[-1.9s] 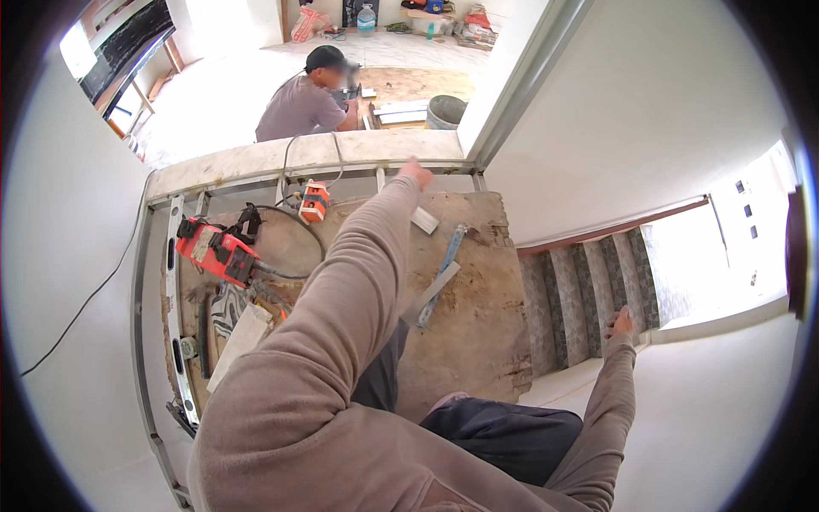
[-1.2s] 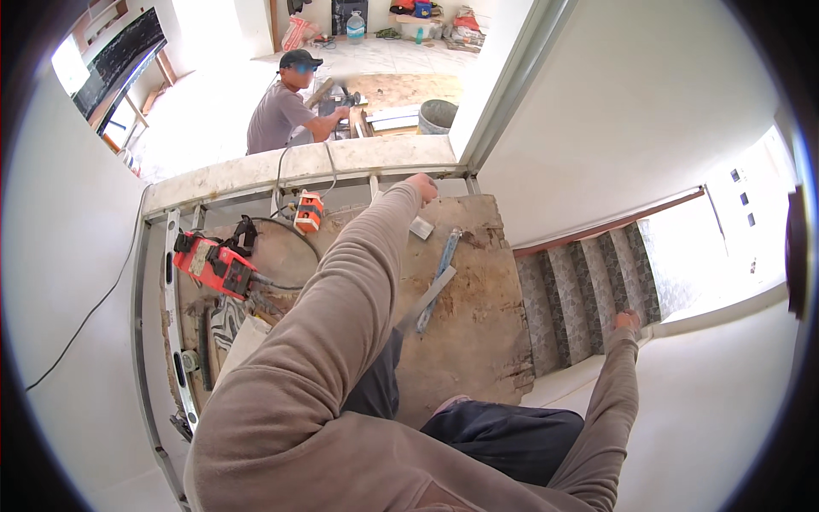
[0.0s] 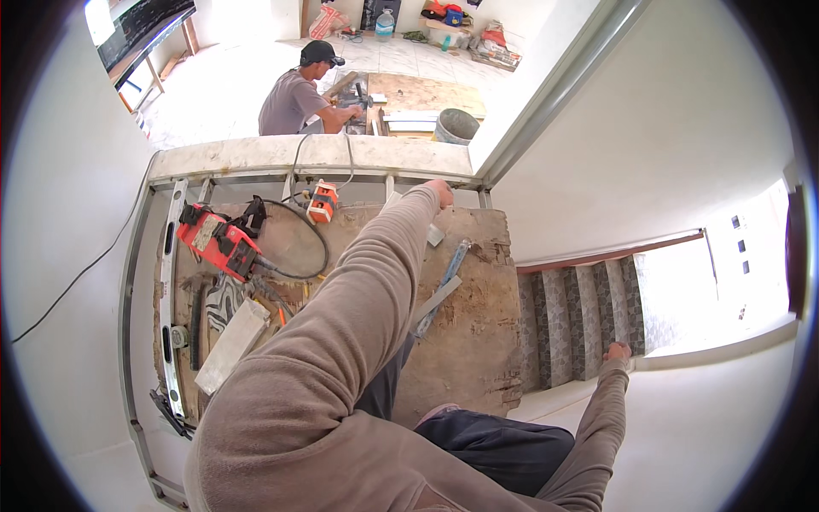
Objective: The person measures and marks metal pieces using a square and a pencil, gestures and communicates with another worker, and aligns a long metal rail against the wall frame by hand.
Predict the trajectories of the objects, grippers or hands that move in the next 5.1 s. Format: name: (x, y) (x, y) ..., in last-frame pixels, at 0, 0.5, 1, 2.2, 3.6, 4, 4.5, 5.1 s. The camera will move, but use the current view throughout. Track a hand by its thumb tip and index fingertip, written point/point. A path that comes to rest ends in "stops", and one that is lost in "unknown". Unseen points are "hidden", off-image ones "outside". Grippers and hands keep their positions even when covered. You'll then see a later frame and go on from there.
left hand: (450, 198)/(451, 195) (451, 197)/(452, 194) (449, 196)/(450, 193) (456, 197)/(456, 193) outside outside/(542, 485) outside outside
right hand: (613, 344)/(616, 340) (615, 344)/(618, 339) (614, 344)/(618, 339) (614, 346)/(617, 340) outside/(594, 465) outside/(565, 472) outside outside

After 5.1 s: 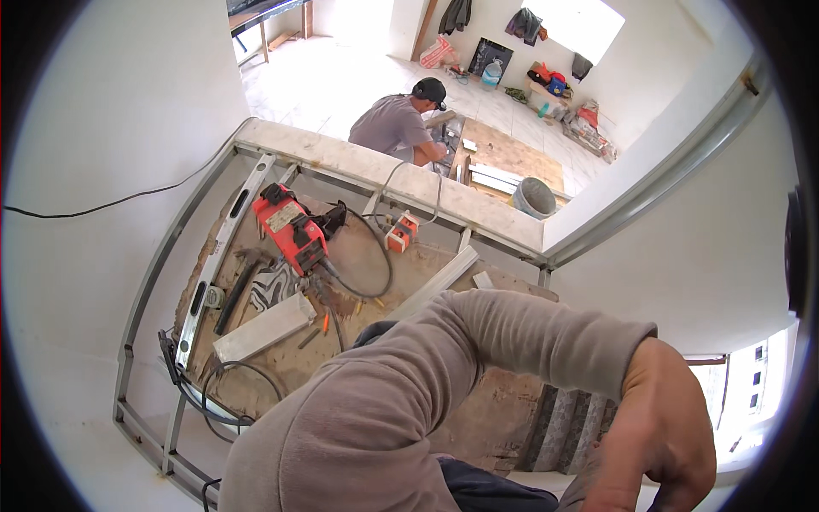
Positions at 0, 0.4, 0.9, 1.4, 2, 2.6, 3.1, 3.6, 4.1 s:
left hand: outside (640, 504)/(653, 481) (545, 291)/(544, 289) (521, 281)/(517, 281) (512, 280)/(508, 279) (513, 275)/(509, 274) (513, 273)/(510, 273) (514, 274)/(510, 273) (511, 282)/(509, 280)
right hand: outside (609, 433)/(613, 429) (611, 431)/(615, 427) (601, 436)/(607, 431) stops

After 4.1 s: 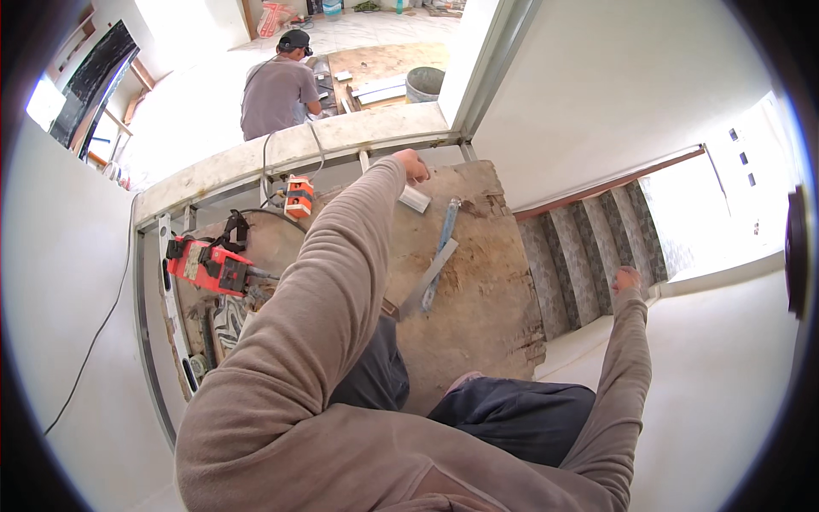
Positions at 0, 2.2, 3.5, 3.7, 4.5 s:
left hand: (432, 173)/(431, 173) (444, 174)/(440, 172) (434, 157)/(429, 159) (461, 152)/(460, 153) (419, 162)/(416, 162)
right hand: (623, 272)/(623, 267) (629, 282)/(631, 270) (618, 264)/(619, 261) (654, 273)/(657, 269) (620, 273)/(621, 270)

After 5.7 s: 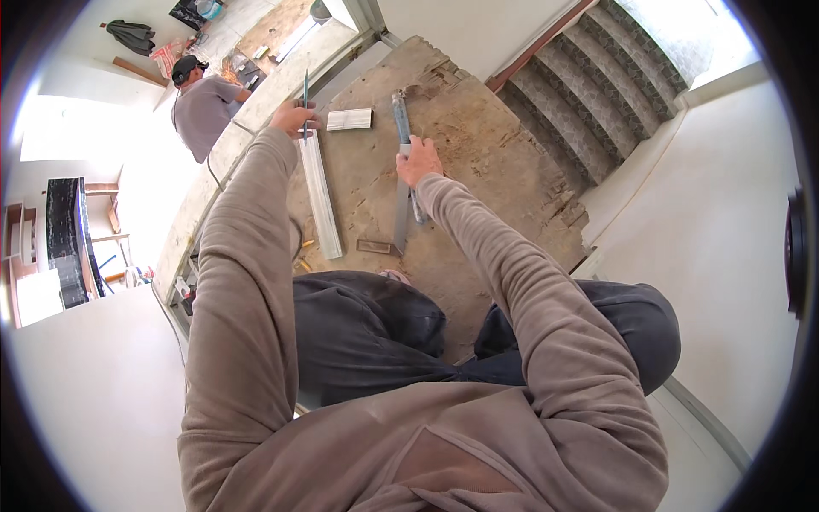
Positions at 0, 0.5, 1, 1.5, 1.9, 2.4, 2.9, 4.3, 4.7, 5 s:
blue-handled metal hammer: (406, 143) (395, 147) (401, 93) (406, 53) (409, 47) (409, 46) (402, 55) (408, 56) (413, 53) (408, 58)
blue pencil: (306, 102) (314, 97) (328, 109) (340, 109) (333, 110) (331, 111) stops
left hand: (313, 106)/(314, 102) (322, 110)/(322, 109) (344, 121)/(329, 118) (350, 130)/(334, 128) (345, 131)/(328, 130) stops
right hand: (399, 148)/(415, 137) (391, 181)/(410, 172) (384, 112)/(387, 121) (396, 60)/(399, 71) (397, 56)/(398, 66) (399, 54)/(400, 63) (390, 63)/(391, 72) (395, 62)/(395, 71) stops

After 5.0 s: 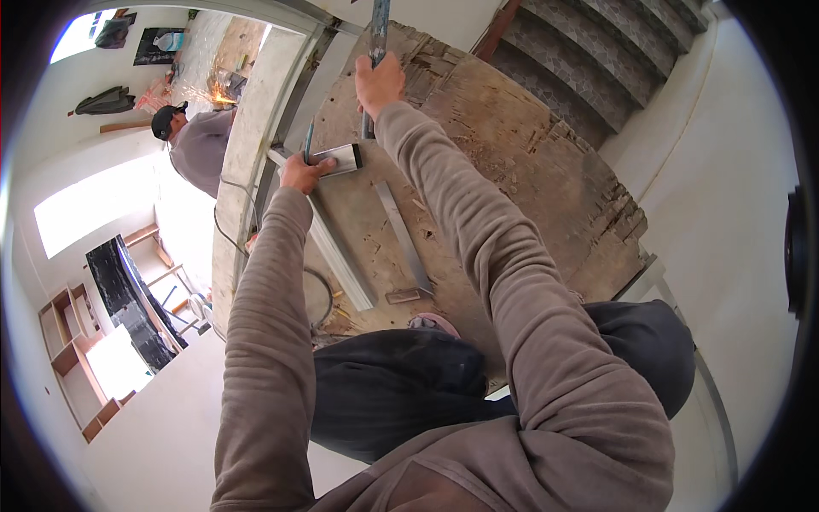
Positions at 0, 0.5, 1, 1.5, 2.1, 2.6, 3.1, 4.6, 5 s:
blue-handled metal hammer: (377, 51) (375, 62) (399, 111) (416, 154) (416, 154) (416, 154) (416, 154) (416, 154) hidden
blue pencil: (308, 142) (311, 139) (324, 131) (333, 126) (334, 123) (346, 124) (346, 117) (346, 110) hidden
left hand: (335, 159)/(322, 162) (338, 160)/(323, 164) (344, 150)/(326, 149) (351, 150)/(330, 142) (352, 150)/(336, 144) (363, 144)/(342, 136) (367, 139)/(343, 133) (366, 134)/(344, 125) (369, 126)/(343, 117)
right hand: (365, 58)/(373, 65) (363, 69)/(370, 81) (413, 131)/(423, 114) outside unknown

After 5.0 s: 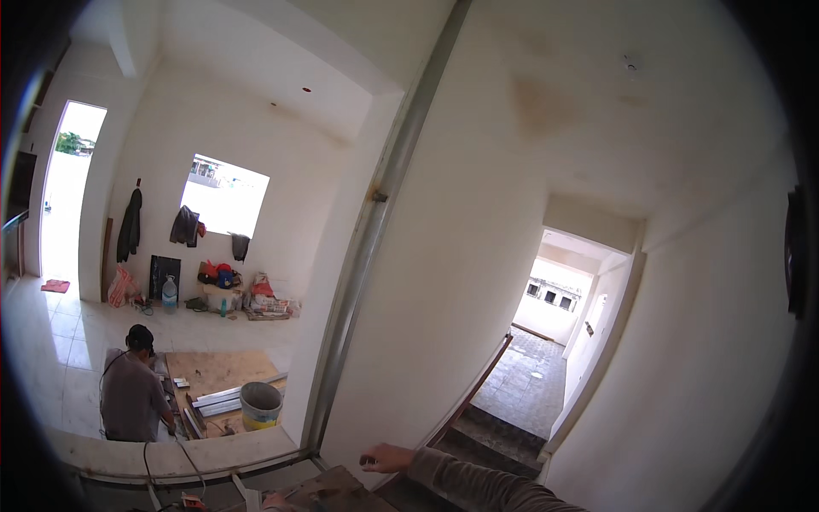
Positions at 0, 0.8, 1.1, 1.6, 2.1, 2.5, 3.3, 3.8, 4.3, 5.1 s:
left hand: (300, 509)/(278, 495) (329, 510)/(328, 503) (327, 507)/(326, 502) (323, 489)/(318, 488) (309, 495)/(306, 495) (308, 496)/(307, 496) (317, 485)/(310, 492) (298, 495)/(302, 495) (269, 477)/(270, 482) outside
right hand: (365, 467)/(365, 462) (438, 490)/(438, 491) (450, 504)/(452, 499) (428, 491)/(431, 487) (427, 489)/(430, 485) (430, 489)/(433, 486) (431, 488)/(434, 486) (418, 488)/(420, 486) (410, 490)/(410, 489) outside

